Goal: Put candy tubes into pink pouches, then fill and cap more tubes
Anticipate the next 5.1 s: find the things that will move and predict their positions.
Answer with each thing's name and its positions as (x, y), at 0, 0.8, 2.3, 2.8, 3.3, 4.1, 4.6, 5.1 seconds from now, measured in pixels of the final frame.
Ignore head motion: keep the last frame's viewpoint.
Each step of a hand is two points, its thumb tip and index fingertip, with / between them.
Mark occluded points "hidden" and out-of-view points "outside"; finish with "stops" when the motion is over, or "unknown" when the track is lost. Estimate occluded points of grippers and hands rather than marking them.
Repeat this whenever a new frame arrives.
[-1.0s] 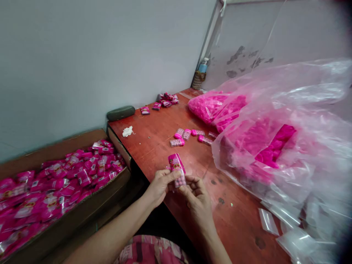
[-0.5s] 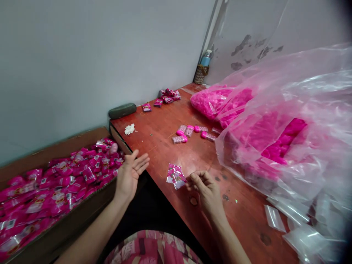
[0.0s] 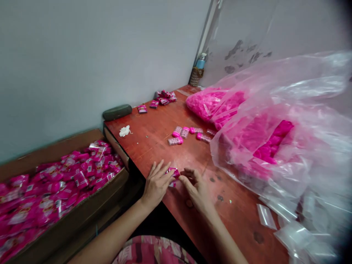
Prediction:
pink printed pouch: (173, 172) (158, 158) (183, 162) (183, 161) (181, 165) (182, 167) (174, 166) (168, 168)
clear candy tube: (205, 139) (203, 135) (183, 185) (185, 181) (184, 183) (181, 191) (188, 188) (177, 181)
left hand: (172, 178)/(177, 171) (162, 162)/(160, 169) (187, 170)/(185, 178) (186, 168)/(186, 176) (187, 175)/(185, 181) (184, 175)/(185, 183) (178, 168)/(182, 173) (178, 186)/(180, 177)
right hand: (181, 176)/(183, 171) (203, 137)/(201, 135) (185, 181)/(181, 186) (184, 181)/(181, 185) (181, 182)/(179, 184) (184, 183)/(180, 192) (189, 182)/(185, 186) (184, 182)/(174, 179)

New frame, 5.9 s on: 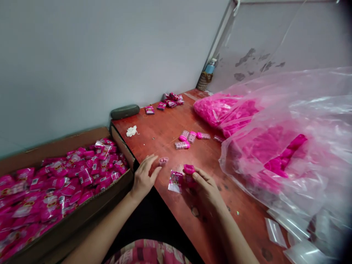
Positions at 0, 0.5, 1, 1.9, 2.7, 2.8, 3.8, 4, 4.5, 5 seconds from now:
pink printed pouch: (189, 175) (198, 186) (203, 191) (193, 187) (194, 187) (195, 188) (201, 180) (194, 179) (177, 176) (177, 176)
pink tube cap: (189, 169) (204, 187) (211, 191) (204, 191) (206, 191) (207, 192) (207, 185) (204, 186) (172, 158) (165, 162)
left hand: (160, 168)/(161, 158) (199, 184)/(203, 189) (206, 188)/(202, 195) (200, 197)/(196, 204) (199, 183)/(197, 191) (200, 185)/(196, 194) (202, 181)/(199, 187) (199, 183)/(200, 190) (166, 164)/(167, 160) (169, 167)/(167, 165)
right hand: (192, 173)/(187, 166) (206, 192)/(198, 184) (212, 190)/(206, 189) (212, 183)/(208, 190) (210, 182)/(205, 188) (211, 183)/(205, 189) (216, 182)/(212, 178) (203, 191)/(199, 180) (174, 161)/(171, 154) (169, 163)/(166, 159)

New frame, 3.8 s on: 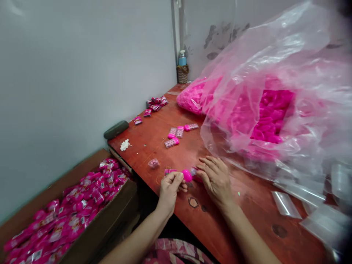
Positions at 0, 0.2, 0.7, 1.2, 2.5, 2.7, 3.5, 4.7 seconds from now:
pink printed pouch: (194, 172) (187, 173) (170, 175) (170, 175) (170, 175) (197, 177) (203, 171) (196, 182)
clear candy tube: (153, 164) (153, 164) (153, 166) hidden (190, 203) (206, 203) (211, 201) (211, 201)
pink tube cap: (186, 176) (182, 177) (152, 160) (152, 165) (192, 189) (202, 191) (208, 188) (208, 188)
left hand: (183, 174)/(185, 179) (179, 176)/(184, 182) (156, 166)/(156, 162) (159, 168)/(158, 167) (193, 201)/(194, 205) (189, 181)/(190, 181) (203, 176)/(201, 172) (193, 180)/(192, 189)
right hand: (199, 170)/(197, 168) (186, 182)/(182, 173) (155, 162)/(153, 156) (156, 165)/(154, 162) (197, 196)/(195, 194) (208, 196)/(209, 195) (208, 174)/(209, 175) (192, 169)/(194, 174)

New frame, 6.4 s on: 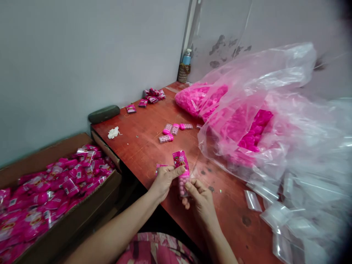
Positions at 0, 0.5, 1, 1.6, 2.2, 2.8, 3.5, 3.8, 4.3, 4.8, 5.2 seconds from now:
pink printed pouch: (180, 162) (180, 163) (93, 155) hidden hidden hidden hidden hidden hidden hidden hidden
pink printed pouch: (161, 169) (161, 169) (161, 169) (164, 171) (158, 166) (149, 163) (154, 162) (156, 161) (160, 159) (164, 157) (168, 160)
clear candy tube: (184, 186) (184, 181) (101, 156) hidden hidden hidden hidden hidden hidden hidden hidden
candy tube with pink cap: (199, 126) (199, 126) (199, 126) (199, 126) (199, 126) (195, 128) (183, 155) (169, 169) (165, 172) (167, 174) (170, 177)
left hand: (185, 168)/(183, 177) (185, 170)/(186, 177) (101, 165)/(120, 155) (161, 175)/(166, 168) (157, 164)/(160, 168) (148, 157)/(148, 165) (149, 156)/(150, 156) (151, 156)/(151, 158) (157, 154)/(159, 163) (166, 163)/(165, 171) (170, 166)/(170, 176)
right hand: (186, 183)/(184, 186) (185, 187)/(187, 175) (184, 178)/(186, 179) (172, 173)/(173, 169) (161, 161)/(164, 159) (197, 133)/(191, 131) (181, 160)/(187, 153) (168, 175)/(170, 170) (163, 179)/(165, 173) (166, 177)/(166, 178) (168, 177)/(169, 178)

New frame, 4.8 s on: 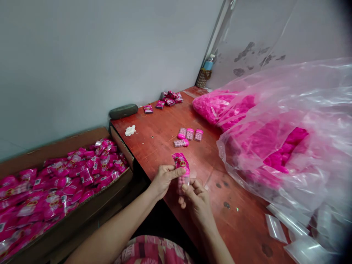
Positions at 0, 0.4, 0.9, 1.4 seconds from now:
pink printed pouch: (181, 162) (185, 166) (183, 168) (184, 171)
left hand: (185, 169)/(182, 177) (190, 174)/(188, 183) (190, 175)/(190, 183) (188, 177)/(185, 188)
right hand: (183, 184)/(182, 184) (186, 184)/(185, 185) (186, 185)/(193, 183) (185, 187)/(190, 185)

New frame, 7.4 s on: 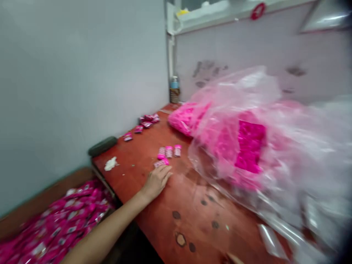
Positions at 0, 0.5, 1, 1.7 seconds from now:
left hand: (170, 173)/(172, 167) (125, 141)/(126, 142) (177, 186)/(184, 177) outside

